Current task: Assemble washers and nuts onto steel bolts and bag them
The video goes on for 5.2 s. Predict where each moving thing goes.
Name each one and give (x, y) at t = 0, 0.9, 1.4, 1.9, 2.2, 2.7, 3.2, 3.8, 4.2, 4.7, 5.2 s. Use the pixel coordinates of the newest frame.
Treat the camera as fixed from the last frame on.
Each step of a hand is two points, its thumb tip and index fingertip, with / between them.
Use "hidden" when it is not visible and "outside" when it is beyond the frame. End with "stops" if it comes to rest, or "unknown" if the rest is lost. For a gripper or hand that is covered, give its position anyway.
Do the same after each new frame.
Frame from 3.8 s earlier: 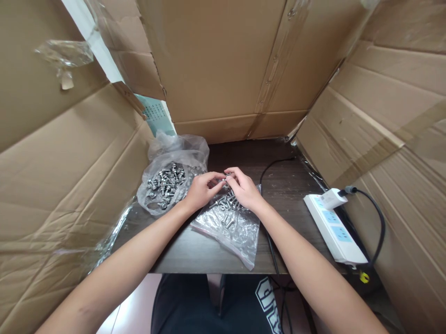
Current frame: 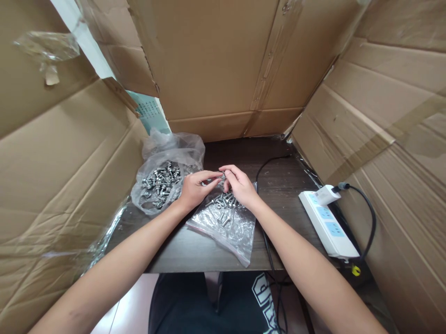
left hand: (219, 179)/(223, 175) (220, 180)/(223, 175) (219, 180)/(223, 176) (218, 179)/(221, 175) (219, 181)/(222, 176) (219, 181)/(222, 176) (219, 180)/(222, 176) (218, 180)/(221, 175) (219, 180)/(222, 173) (219, 181)/(219, 160) (220, 181)/(221, 161)

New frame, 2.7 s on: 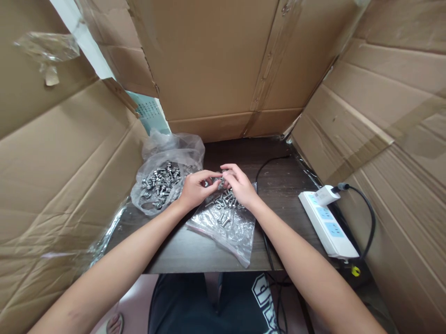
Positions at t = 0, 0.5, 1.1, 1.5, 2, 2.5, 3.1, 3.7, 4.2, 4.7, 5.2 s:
left hand: (219, 181)/(222, 177) (219, 181)/(222, 176) (218, 180)/(221, 176) (219, 180)/(222, 174) (219, 181)/(219, 161) (220, 182)/(221, 162) (219, 181)/(220, 161) (219, 181)/(220, 162) (221, 181)/(220, 174) (220, 182)/(214, 177) (221, 181)/(214, 178)

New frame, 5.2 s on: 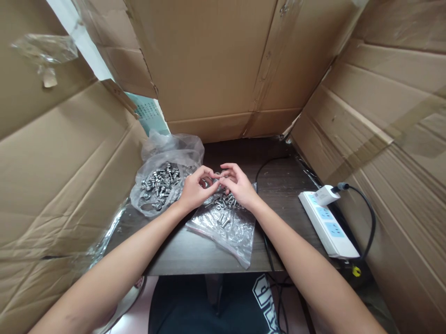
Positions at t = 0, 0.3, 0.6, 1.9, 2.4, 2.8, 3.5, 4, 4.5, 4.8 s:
left hand: (220, 182)/(213, 178) (220, 182)/(214, 179) (220, 182)/(215, 179) (220, 181)/(216, 177) (219, 181)/(217, 176) (219, 184)/(219, 172) stops

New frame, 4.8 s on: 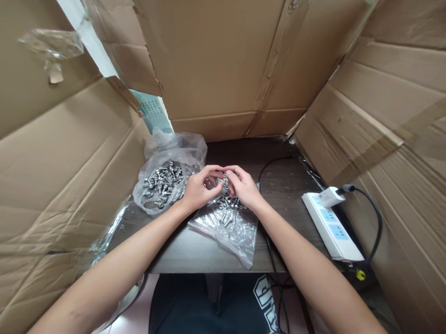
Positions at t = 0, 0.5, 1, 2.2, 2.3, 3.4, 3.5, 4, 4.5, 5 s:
right hand: (222, 173)/(221, 171) (219, 181)/(222, 169) (222, 176)/(224, 167) (226, 172)/(223, 170) (225, 174)/(223, 169) (222, 177)/(222, 170) (222, 173)/(222, 172) stops

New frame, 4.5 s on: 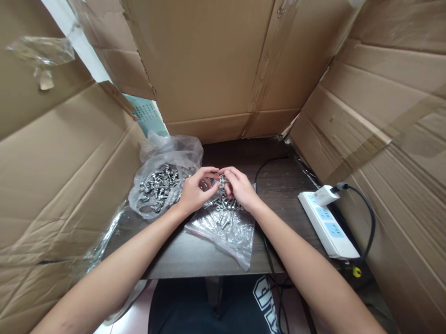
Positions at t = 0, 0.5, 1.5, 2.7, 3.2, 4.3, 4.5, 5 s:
left hand: (220, 184)/(217, 171) (220, 185)/(218, 172) (218, 184)/(217, 174) (218, 185)/(217, 174) (219, 186)/(218, 175) (218, 185)/(217, 173) (218, 184)/(218, 176) (219, 183)/(219, 180)
right hand: (221, 173)/(219, 173) (220, 174)/(218, 175) (219, 175)/(218, 175) (217, 181)/(218, 174) (220, 176)/(221, 176) (216, 177)/(219, 178) stops

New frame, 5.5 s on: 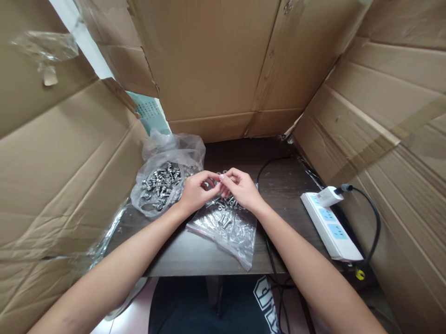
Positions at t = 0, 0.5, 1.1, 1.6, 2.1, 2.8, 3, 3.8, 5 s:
steel bolt with washers: (220, 181) (218, 183) (218, 182) (217, 183) (175, 169) hidden hidden hidden hidden
small steel nut: (222, 177) (220, 180) (220, 179) (219, 182) (176, 170) hidden hidden hidden hidden
steel bolt: hidden hidden hidden hidden hidden (215, 200) (215, 199) (214, 185) (220, 178)
small steel washer: hidden hidden hidden hidden hidden hidden hidden (237, 190) (223, 176)
left hand: (221, 184)/(220, 181) (220, 185)/(218, 182) (220, 186)/(222, 175) (219, 182)/(220, 180) (176, 171)/(171, 175) (214, 207)/(212, 201) (214, 204)/(214, 201) (218, 186)/(217, 185) (226, 182)/(219, 178)
right hand: (217, 176)/(222, 182) (216, 179)/(219, 181) (216, 180)/(222, 177) (218, 185)/(218, 175) (235, 182)/(234, 184) (223, 201)/(220, 201) (223, 200)/(220, 200) (236, 195)/(237, 193) (224, 176)/(220, 173)

